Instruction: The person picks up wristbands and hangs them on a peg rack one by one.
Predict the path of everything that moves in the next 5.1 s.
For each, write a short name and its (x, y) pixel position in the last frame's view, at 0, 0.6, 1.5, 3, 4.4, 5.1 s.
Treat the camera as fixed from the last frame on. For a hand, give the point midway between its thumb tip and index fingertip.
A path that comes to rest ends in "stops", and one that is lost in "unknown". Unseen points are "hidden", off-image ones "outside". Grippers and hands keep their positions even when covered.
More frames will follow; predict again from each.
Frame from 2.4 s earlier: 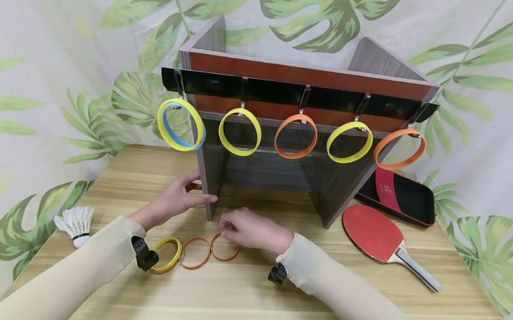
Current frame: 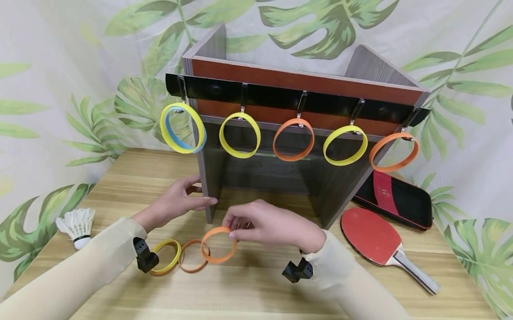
orange wristband: (219, 245) (212, 185) (235, 134) (240, 134) stops
yellow wristband: (165, 256) (165, 256) (165, 256) (165, 256) (166, 255) (183, 255)
right hand: (219, 234) (225, 187) (237, 152) (181, 246) (173, 250) (184, 246)

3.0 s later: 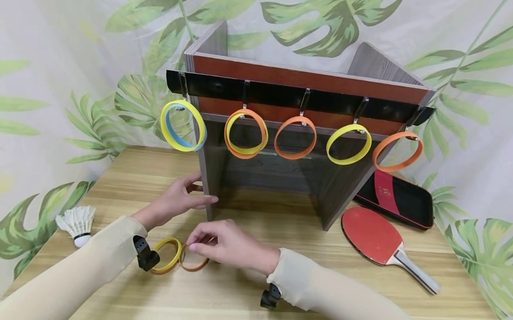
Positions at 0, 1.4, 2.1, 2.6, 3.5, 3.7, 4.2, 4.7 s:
yellow wristband: (166, 254) (167, 253) (183, 254) (203, 250) (251, 201) (264, 181) (298, 134) (301, 131)
right hand: (182, 245) (173, 248) (185, 245) (204, 238) (260, 193) (277, 173) (311, 138) (310, 136)

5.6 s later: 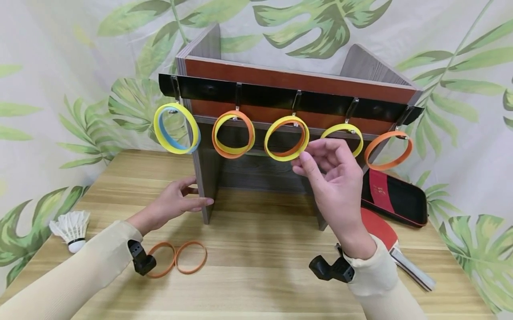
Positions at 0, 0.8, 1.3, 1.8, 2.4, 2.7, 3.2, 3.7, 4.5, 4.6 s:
orange wristband: (191, 258) (191, 258) (191, 258) (190, 258) (188, 263) (187, 267) (201, 265) (235, 243) (322, 153) (329, 148)
right hand: (293, 154) (218, 219) (194, 246) (185, 246) (189, 248) (189, 254) (204, 251) (241, 231) (322, 167) (328, 164)

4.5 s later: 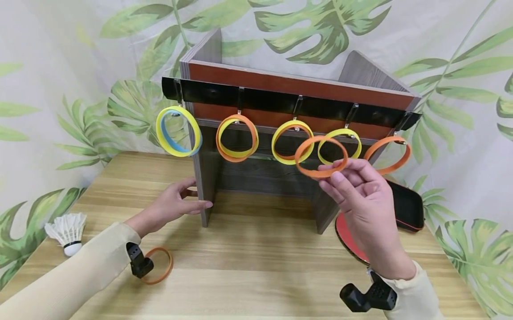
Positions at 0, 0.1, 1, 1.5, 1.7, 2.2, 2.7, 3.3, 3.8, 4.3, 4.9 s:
orange wristband: (321, 156) (329, 151) (338, 150) (336, 149) (341, 149) stops
orange wristband: (157, 265) (157, 265) (157, 265) (157, 265) (157, 265) (157, 265) (157, 265) (157, 265) (157, 265) (159, 272) (189, 269)
right hand: (322, 171) (328, 167) (330, 167) (325, 168) (322, 169) (270, 196) (203, 241) (164, 249) (160, 255) (160, 256) (189, 254)

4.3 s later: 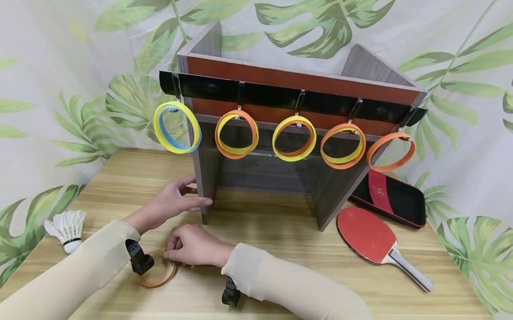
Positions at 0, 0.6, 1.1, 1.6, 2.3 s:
orange wristband: (159, 270) (189, 267) (245, 240) (309, 210) (403, 149)
right hand: (160, 254) (189, 251) (247, 230) (317, 207) (403, 158)

